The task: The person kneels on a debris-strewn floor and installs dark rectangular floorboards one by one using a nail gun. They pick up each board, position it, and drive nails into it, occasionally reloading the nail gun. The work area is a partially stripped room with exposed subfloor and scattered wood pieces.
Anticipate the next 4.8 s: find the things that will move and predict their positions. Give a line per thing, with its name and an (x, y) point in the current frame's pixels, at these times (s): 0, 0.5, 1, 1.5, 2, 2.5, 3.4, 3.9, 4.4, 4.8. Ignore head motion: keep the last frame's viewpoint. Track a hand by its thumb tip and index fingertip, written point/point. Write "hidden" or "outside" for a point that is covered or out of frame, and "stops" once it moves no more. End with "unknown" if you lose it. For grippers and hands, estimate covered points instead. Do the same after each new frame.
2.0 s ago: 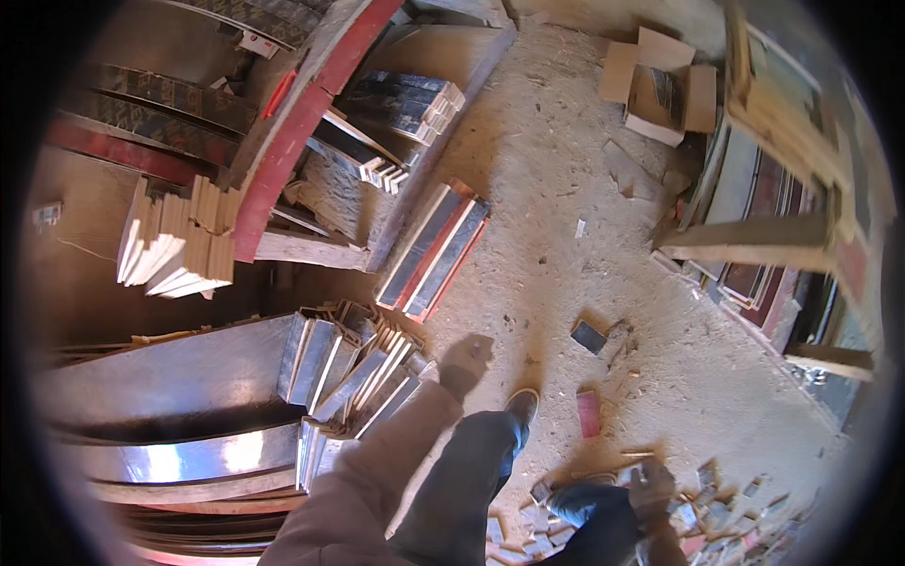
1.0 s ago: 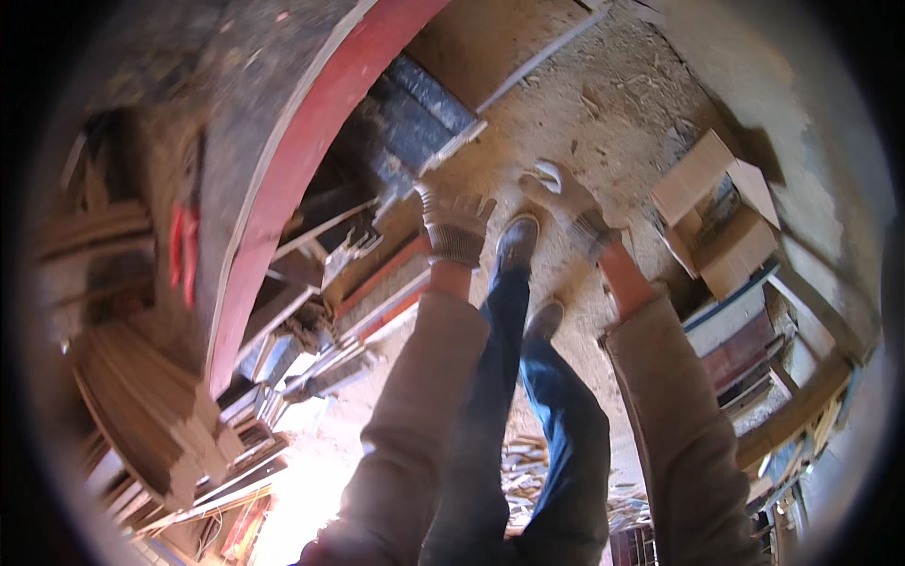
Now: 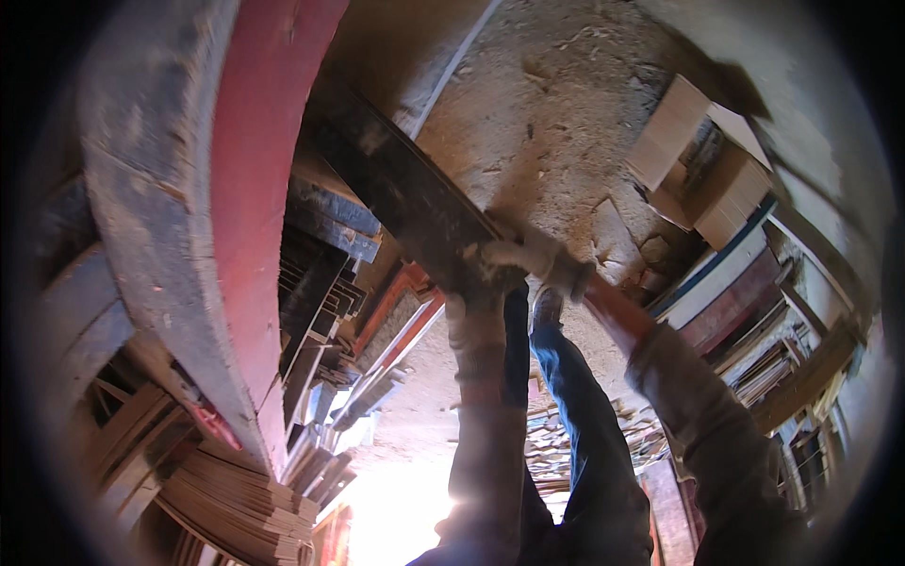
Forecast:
stack of long dark boards: (403, 191) (691, 443) (775, 473) (764, 431) (767, 427) (768, 432) (757, 434) (765, 443) stops
black pneumatic nail gun: hidden (791, 426) (791, 426) (791, 426) (791, 426) (787, 395) (785, 410) stops
long worn gray board: hidden hidden hidden hidden hidden hidden (752, 435) (772, 447) (763, 430) (766, 441)
small black block: hidden hidden (809, 404) (809, 404) (809, 404) (809, 404) hidden hidden (797, 367) (791, 393)
left hand: (453, 301)/(467, 252) outside/(604, 514) (710, 491)/(709, 478) (711, 456)/(712, 440) (713, 461)/(691, 444) (718, 470)/(707, 449) (690, 469)/(680, 453) (747, 454)/(752, 469) (756, 437)/(760, 432) (780, 420)/(787, 422)
right hand: (483, 255)/(477, 221) (620, 548)/(629, 477) (729, 517)/(731, 492) (724, 462)/(720, 449) (762, 436)/(764, 430) (783, 405)/(792, 396) (798, 435)/(797, 407) (792, 425)/(806, 421) (798, 374)/(803, 370) (794, 396)/(799, 398)

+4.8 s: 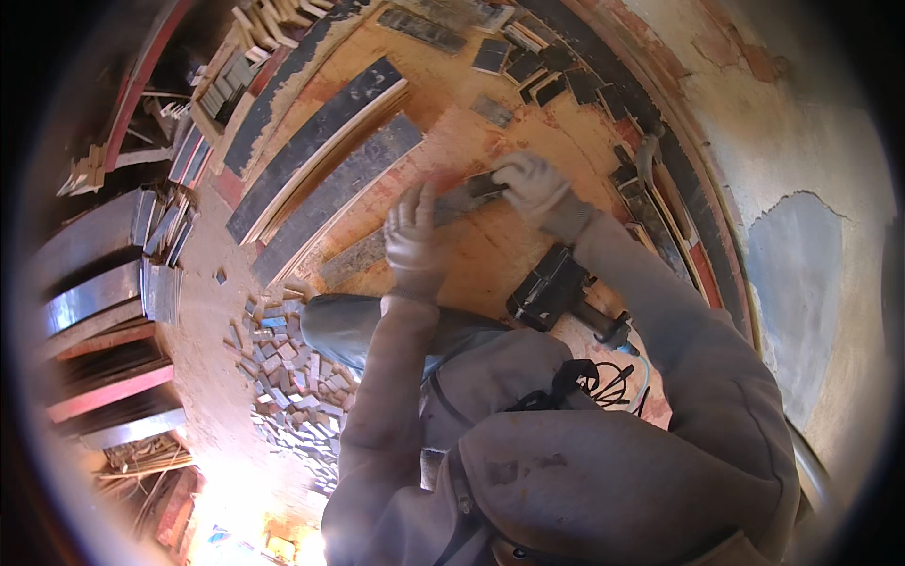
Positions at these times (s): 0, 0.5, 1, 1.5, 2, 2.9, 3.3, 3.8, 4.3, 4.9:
black pneumatic nail gun: (554, 290) (552, 291) (573, 298) (574, 236) (559, 232) (608, 245) (603, 246) (597, 234) (574, 252) (567, 261)
long worn gray board: (399, 235) (402, 233) (401, 230) (407, 235) (410, 237) (406, 236) (334, 322) hidden hidden hidden
long dark board: (337, 195) (337, 195) (337, 195) (337, 195) (337, 195) (337, 195) (337, 195) (339, 195) (411, 239) (414, 236)
small black block: (486, 184) (475, 193) (470, 196) (484, 195) (494, 195) (491, 188) (398, 266) hidden hidden hidden
small gray block: (492, 110) (492, 110) (492, 110) (492, 110) (492, 110) (492, 110) (492, 110) (492, 110) (492, 110) (500, 183)
left hand: (454, 220)/(433, 183) (475, 211)/(467, 177) (468, 211)/(463, 180) (481, 210)/(470, 180) (486, 217)/(474, 182) (448, 220)/(437, 197) (363, 321)/(341, 296) (332, 288)/(289, 265) (418, 248)/(406, 211) (490, 192)/(490, 162)
right hand: (506, 195)/(495, 175) (564, 326)/(596, 276) (566, 337)/(586, 287) (555, 252)/(558, 234) (549, 253)/(555, 239) (589, 288)/(600, 261) (582, 289)/(590, 260) (586, 260)/(593, 245) (566, 266)/(563, 241) (543, 270)/(547, 238)

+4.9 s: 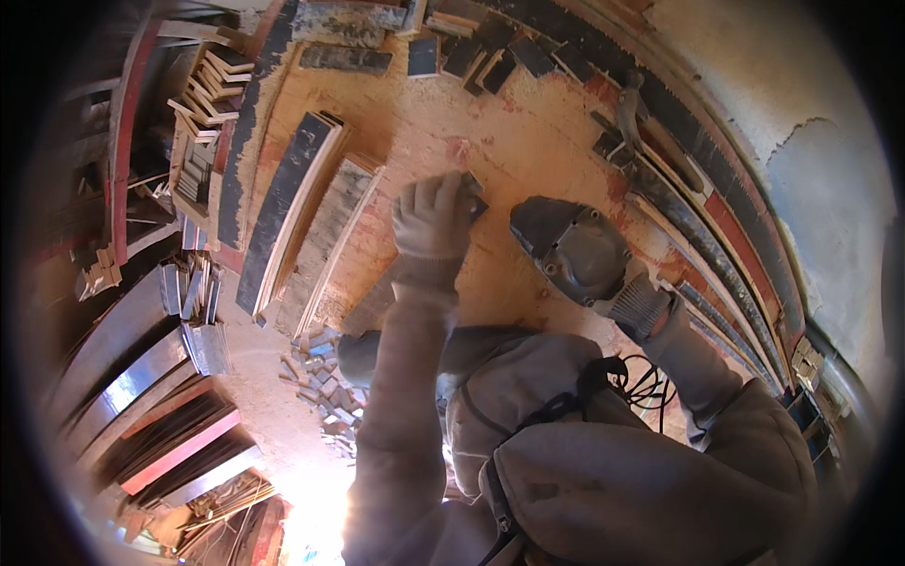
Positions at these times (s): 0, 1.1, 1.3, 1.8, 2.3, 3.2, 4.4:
black pneumatic nail gun: (570, 249) (568, 268) (578, 274) (573, 246) (550, 240) (617, 208) (573, 223)
small gray block: (471, 195) (461, 213) (463, 213) (466, 211) (469, 207) (449, 200) (455, 207)
left hand: (470, 200)/(458, 171) (462, 234)/(443, 208) (464, 233)/(445, 208) (474, 230)/(454, 206) (471, 227)/(444, 197) (439, 246)/(406, 207) (511, 258)/(511, 257)
right hand: (545, 267)/(544, 229) (568, 296)/(572, 265) (570, 310)/(569, 272) (551, 279)/(550, 258) (542, 264)/(538, 248) (621, 251)/(637, 268) (567, 230)/(564, 248)

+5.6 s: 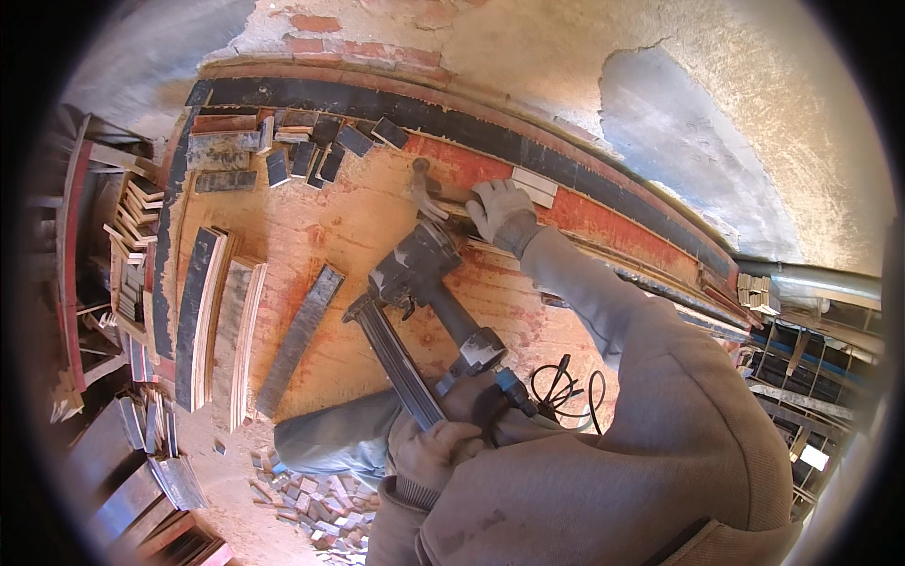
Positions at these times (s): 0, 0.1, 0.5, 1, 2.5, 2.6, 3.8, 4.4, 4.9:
black pneumatic nail gun: (421, 283) (419, 283) (416, 286) (405, 295) (396, 300) (398, 298) (408, 289) (414, 284) (398, 275)
silver strip of nails: (532, 194) (532, 194) (533, 191) (512, 184) (414, 383) (416, 382) (441, 373) (413, 363) (388, 373)
left hand: (480, 447)/(472, 432) (477, 445)/(471, 433) (463, 430)/(452, 411) (407, 381)/(380, 355) (387, 377)/(382, 351) (393, 375)/(383, 350) (384, 383)/(407, 361) (428, 398)/(397, 381) (418, 450)/(371, 422)
right hand: (472, 206)/(481, 192) (481, 203)/(485, 190) (546, 188)/(523, 178) (530, 174)/(530, 152) (427, 400)/(420, 373) (429, 399)/(425, 373) (454, 380)/(452, 365) (441, 284)/(448, 302) (429, 272)/(441, 281)

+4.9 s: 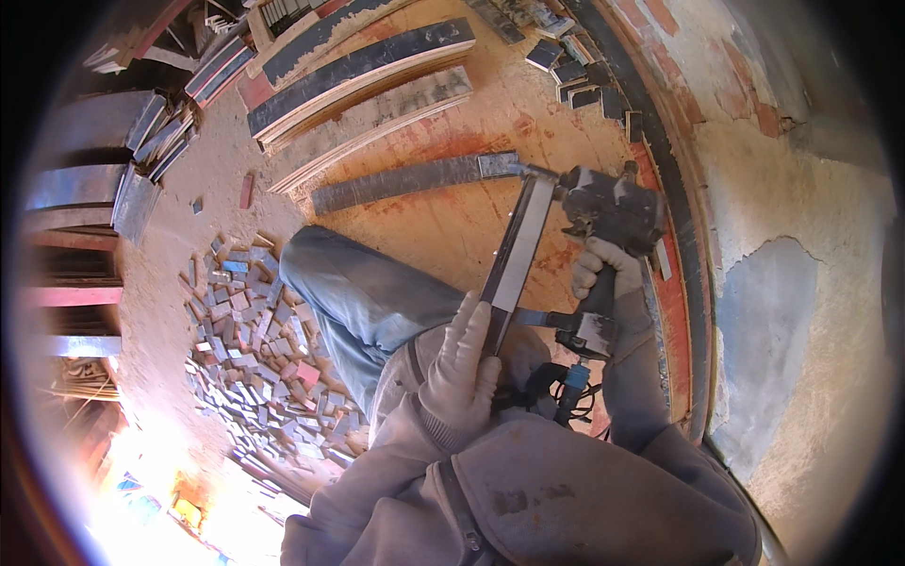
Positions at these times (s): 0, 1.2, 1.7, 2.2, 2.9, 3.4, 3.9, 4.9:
black pneumatic nail gun: (601, 219) (567, 197) (603, 236) (559, 275) (545, 288) (548, 286) (550, 290) (533, 306)
long dark board: (414, 178) (411, 182) (356, 219) (278, 242) hidden hidden hidden hidden
long tan board: (368, 122) (368, 122) (368, 122) (368, 122) (368, 122) (361, 129) (411, 208) (406, 203)
small gray block: (498, 164) (499, 167) (449, 182) hidden hidden hidden hidden hidden
small black block: hidden hidden hidden hidden (507, 116) (436, 89) (500, 183) (493, 187)
left hand: (487, 361)/(479, 302) (430, 199)/(423, 158) (358, 235)/(339, 196) (543, 131)/(539, 102) (486, 135)/(502, 120) (427, 116)/(427, 97) (492, 200)/(498, 175) (484, 202)/(486, 171)
right hand: (593, 238)/(597, 252) (548, 239)/(552, 250) (578, 277)/(581, 284) (545, 302)/(558, 272) (529, 326)/(543, 285) (537, 318)/(547, 283) (530, 321)/(542, 284) (523, 344)/(548, 294)

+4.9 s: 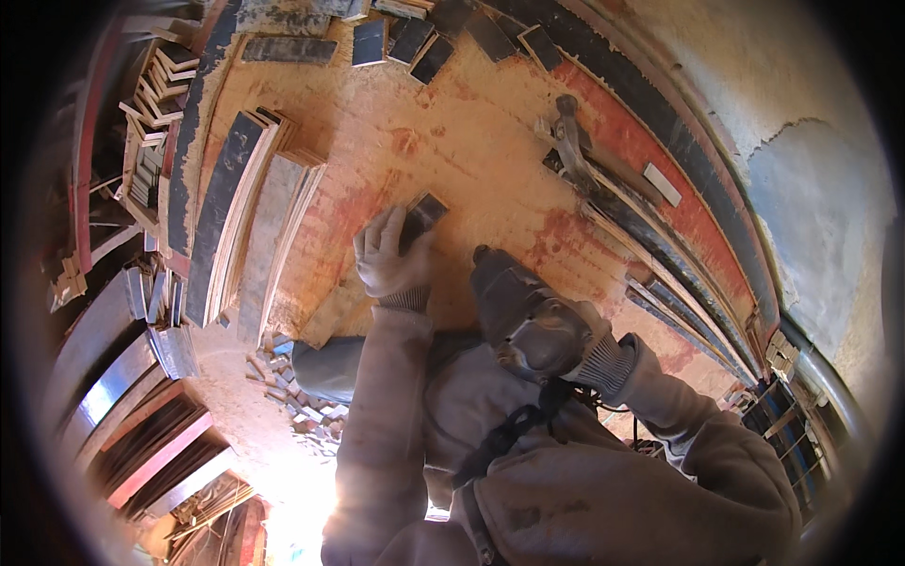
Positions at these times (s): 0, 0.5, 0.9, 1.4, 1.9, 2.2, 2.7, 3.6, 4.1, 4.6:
black pneumatic nail gun: (527, 314) (542, 287) (543, 268) (552, 243) (575, 238) (574, 249) (572, 253) (558, 282) (553, 290) (545, 303)
long tan board: (356, 280) (360, 284) (368, 286) (372, 283) (370, 274) (328, 331) hidden hidden hidden hidden
long dusty gray board: (271, 243) (271, 243) (271, 243) (271, 243) (271, 243) (271, 243) (283, 238) (359, 244) (350, 257) (354, 256)
small black block: (423, 216) (424, 218) (427, 217) (436, 211) (436, 205) (374, 235) hidden hidden hidden hidden
small black block: (431, 59) (431, 59) (431, 59) (431, 59) (431, 59) (431, 59) (431, 59) (421, 162) (412, 174) (414, 172)
left hand: (425, 235)/(403, 209) (424, 235)/(403, 211) (428, 234)/(407, 210) (437, 231)/(413, 206) (422, 237)/(395, 209) (366, 296)/(325, 273) (308, 254)/(273, 235) (424, 179)/(406, 169) (422, 194)/(391, 169) (421, 194)/(392, 170)
right hand: (533, 357)/(539, 295) (527, 321)/(519, 285) (524, 322)/(520, 296) (543, 291)/(535, 260) (559, 294)/(563, 296) (560, 294)/(570, 285) (559, 297)/(568, 302) (549, 326)/(551, 283) (539, 330)/(536, 286) (534, 338)/(535, 302)

